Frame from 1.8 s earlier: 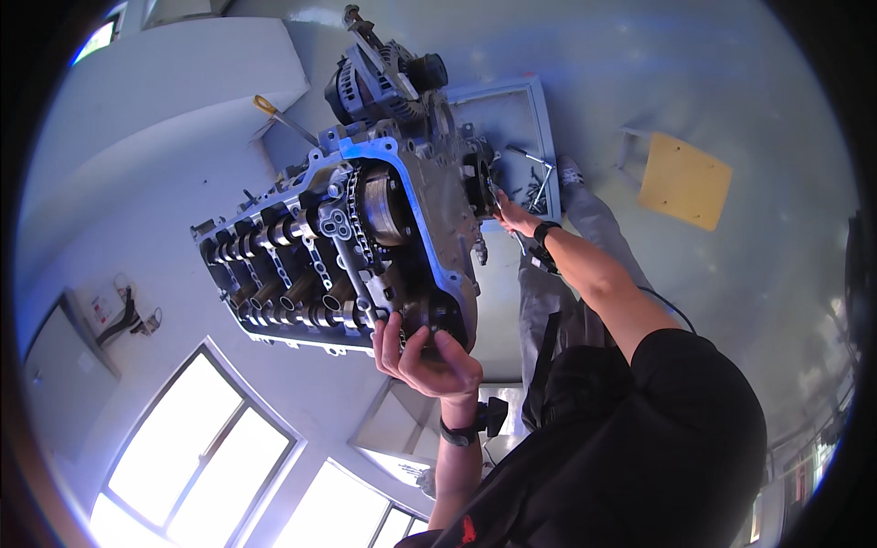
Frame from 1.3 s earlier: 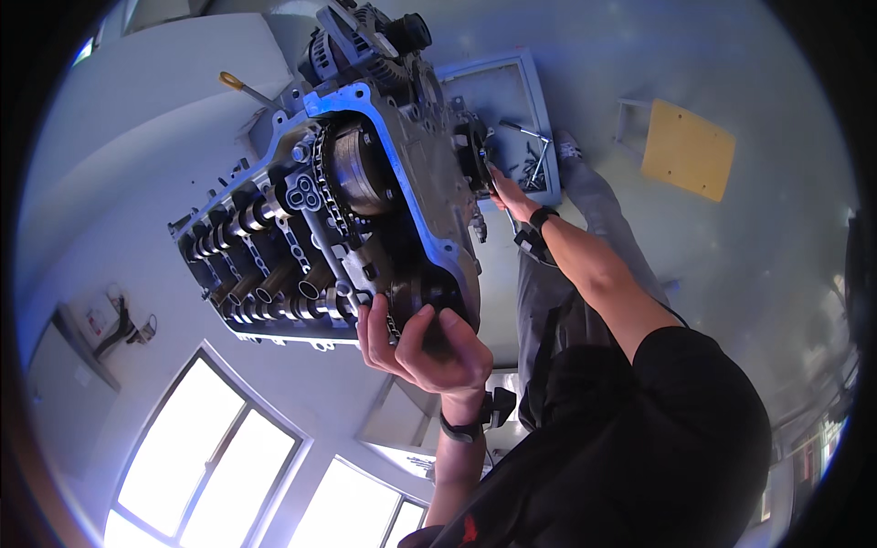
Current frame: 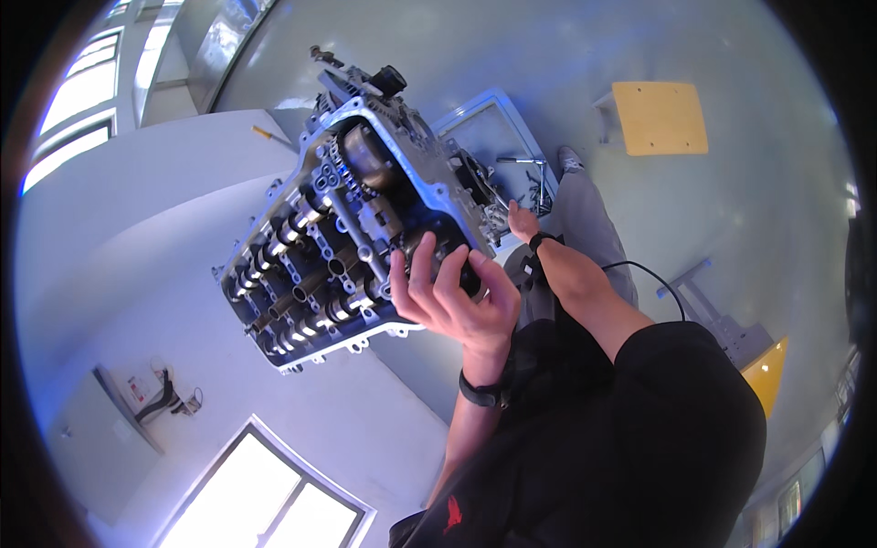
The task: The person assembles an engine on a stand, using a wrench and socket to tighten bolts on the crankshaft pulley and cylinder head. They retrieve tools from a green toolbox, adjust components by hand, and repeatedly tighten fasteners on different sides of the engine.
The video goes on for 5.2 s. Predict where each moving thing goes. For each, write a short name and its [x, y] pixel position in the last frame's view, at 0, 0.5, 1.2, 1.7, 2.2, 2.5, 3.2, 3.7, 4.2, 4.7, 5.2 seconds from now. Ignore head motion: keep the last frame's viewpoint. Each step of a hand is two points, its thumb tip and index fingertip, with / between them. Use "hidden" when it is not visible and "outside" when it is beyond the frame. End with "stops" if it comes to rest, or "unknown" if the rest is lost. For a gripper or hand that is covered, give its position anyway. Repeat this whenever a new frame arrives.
left hand: [467, 258]/[460, 252] [465, 254]/[450, 244] [512, 234]/[513, 235] [493, 210]/[511, 216] [495, 205]/[514, 216] [500, 210]/[518, 222] [501, 206]/[519, 218] [502, 206]/[520, 222] [502, 210]/[520, 227] [504, 212]/[521, 230] [503, 218]/[521, 235]
right hand: [513, 201]/[516, 217] [517, 203]/[520, 213] [517, 209]/[516, 231] [518, 224]/[509, 226] [523, 217]/[518, 233] [522, 221]/[521, 234] [523, 220]/[524, 231] [523, 220]/[524, 233] [525, 226]/[525, 235] [527, 230]/[527, 239] [526, 236]/[528, 248]

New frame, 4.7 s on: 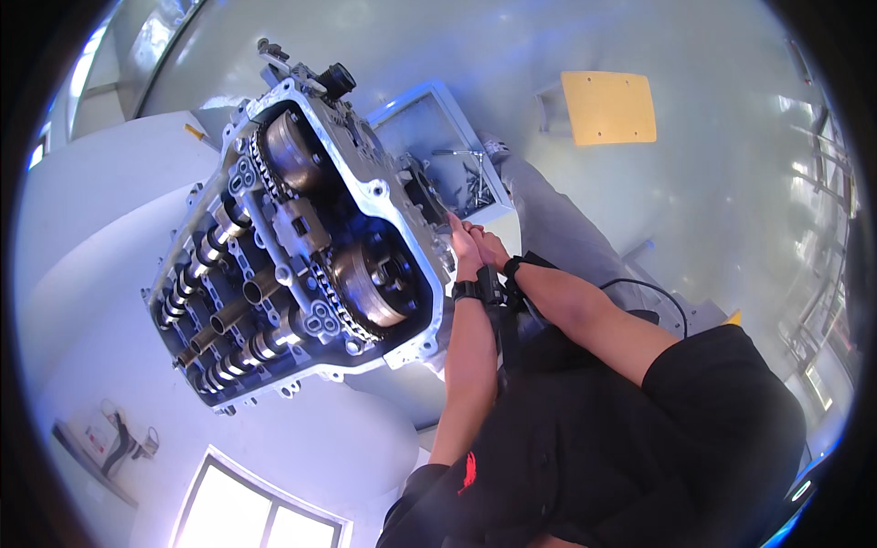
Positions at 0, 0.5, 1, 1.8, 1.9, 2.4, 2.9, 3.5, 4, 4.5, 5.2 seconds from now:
silver combination wrench: [444, 208] [444, 215] [445, 218] [511, 190] [496, 162] [572, 112] [585, 198] [594, 249] [496, 219] [452, 217] [452, 231]
left hand: [448, 213]/[467, 231] [447, 219]/[467, 236] [445, 221]/[468, 234] [486, 314]/[483, 307] [473, 333]/[466, 326] [427, 309]/[395, 325] [429, 280]/[383, 283] [427, 295]/[389, 301] [392, 313]/[361, 308] [401, 276]/[364, 257] [396, 276]/[368, 259]
right hand: [473, 231]/[472, 240] [473, 237]/[474, 249] [472, 237]/[469, 249] [512, 205]/[527, 215] [506, 183]/[523, 188] [586, 131]/[598, 141] [596, 217]/[603, 227] [606, 259]/[601, 267] [508, 219]/[512, 235] [456, 226]/[460, 240] [462, 250]/[474, 254]

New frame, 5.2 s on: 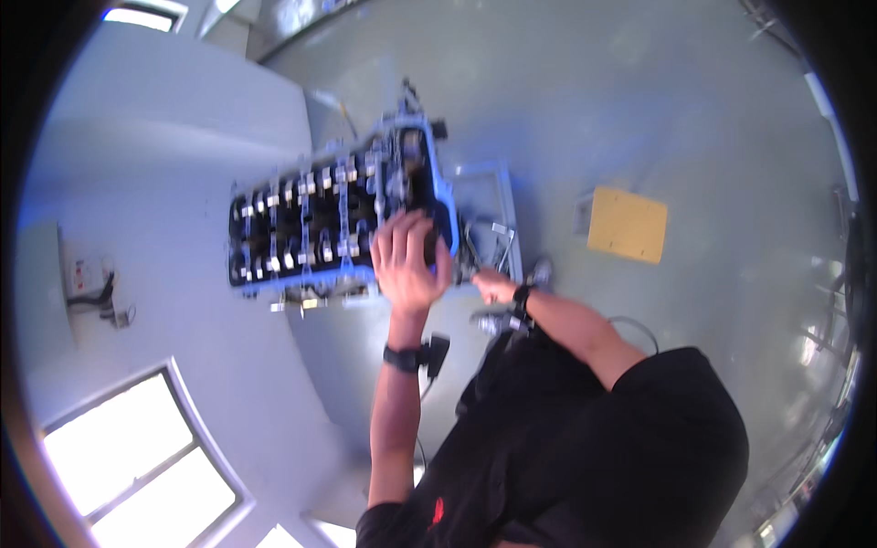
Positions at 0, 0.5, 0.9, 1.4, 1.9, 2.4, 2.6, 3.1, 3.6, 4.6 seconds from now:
silver combination wrench: [470, 267] [469, 255] [469, 254] [468, 254] [467, 254] [472, 262] [476, 261] [486, 275] [497, 290] [475, 260]
left hand: [437, 243]/[427, 226] [440, 247]/[431, 230] [445, 243]/[434, 225] [444, 241]/[436, 227] [434, 251]/[431, 240] [430, 248]/[429, 236] [430, 244]/[431, 234] [452, 297]/[453, 287] [537, 280]/[528, 276] [535, 318]/[531, 318]
right hand: [472, 284]/[479, 290] [465, 277]/[467, 285] [460, 272]/[463, 281] [465, 255]/[468, 266] [467, 263]/[470, 280] [472, 256]/[472, 271] [476, 252]/[478, 268] [468, 265]/[466, 270] [475, 263]/[478, 273] [480, 271]/[480, 275]

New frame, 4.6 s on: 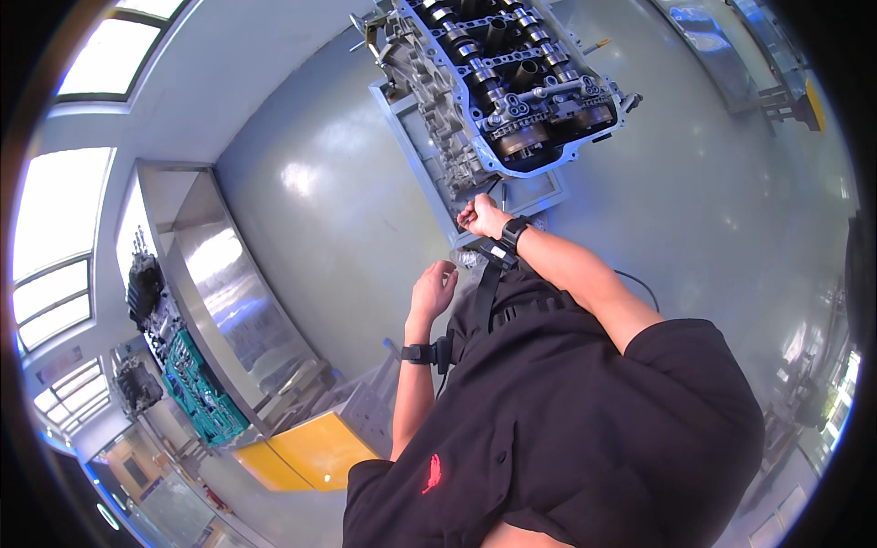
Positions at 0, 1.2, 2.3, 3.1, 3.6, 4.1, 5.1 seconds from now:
silver combination wrench: [482, 196] [525, 211] [534, 174] [536, 173] [531, 171] [534, 164] hidden
left hand: [455, 274]/[452, 270] [457, 285]/[456, 286] [578, 290]/[575, 292] [562, 284]/[561, 284] [564, 281]/[563, 281] [555, 266]/[554, 268] [492, 193]/[488, 192]
right hand: [473, 204]/[469, 205] [542, 217]/[553, 218] [549, 173]/[553, 170] [551, 173]/[556, 169] [548, 170]/[553, 167] [547, 165]/[550, 163] [530, 182]/[536, 183]

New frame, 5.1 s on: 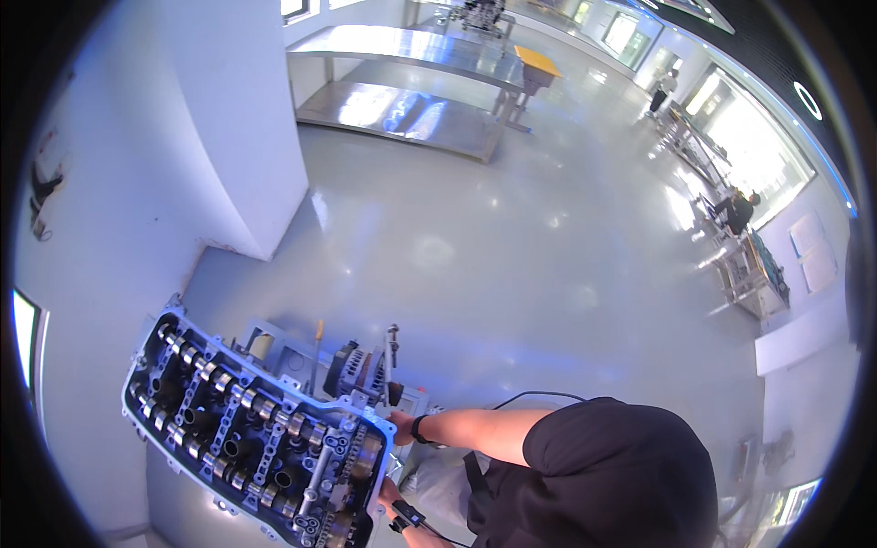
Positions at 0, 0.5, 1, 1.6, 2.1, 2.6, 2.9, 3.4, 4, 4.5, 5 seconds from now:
silver combination wrench: hidden hidden hidden hidden hidden hidden hidden hidden hidden [425, 483] [369, 535]
left hand: [367, 475]/[364, 471] [371, 470]/[371, 467] [375, 474]/[377, 470] [404, 477]/[405, 471] [431, 466]/[433, 458] [426, 456]/[430, 447] [397, 435]/[402, 426] [377, 428]/[380, 424] [373, 425]/[381, 423] [523, 539]/[521, 536] outside

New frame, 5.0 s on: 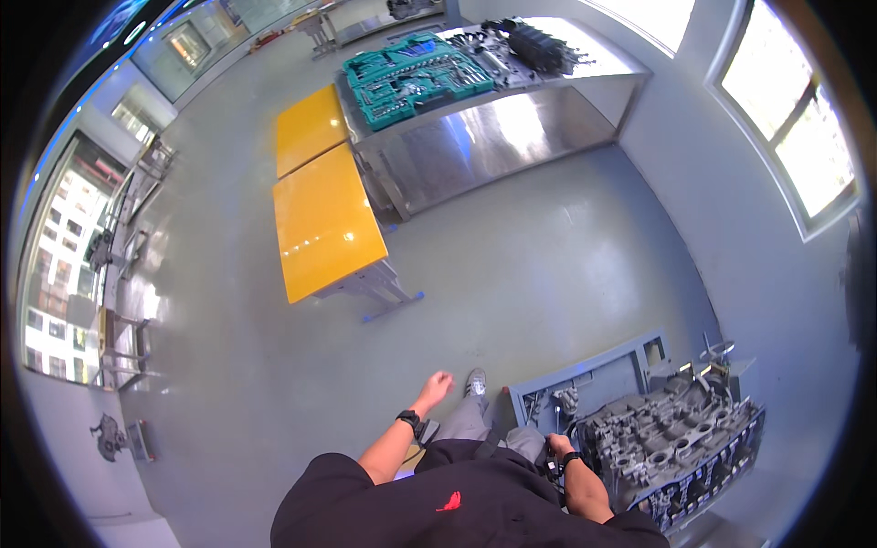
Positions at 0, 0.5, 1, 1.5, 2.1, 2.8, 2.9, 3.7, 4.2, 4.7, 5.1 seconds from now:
silver combination wrench: [539, 400] [550, 320] [541, 216] [475, 99] [438, 50] [414, 75] stops
left hand: [450, 377]/[452, 378] [425, 341]/[427, 345] [411, 210]/[415, 212] [406, 125]/[410, 128] [375, 92]/[374, 88] [379, 90]/[379, 85] [380, 91]/[380, 87] [380, 89]/[379, 85] [405, 76]/[406, 74] [390, 65]/[394, 65] [389, 75]/[394, 74]
right hand: [548, 433]/[546, 442] [549, 334]/[550, 342] [547, 229]/[548, 236] [488, 110]/[488, 119] [458, 53]/[447, 62] [427, 81]/[428, 82] [424, 85]/[423, 85] [430, 87]/[426, 83] [449, 87]/[447, 85] [449, 87]/[448, 87] [435, 89]/[434, 90]

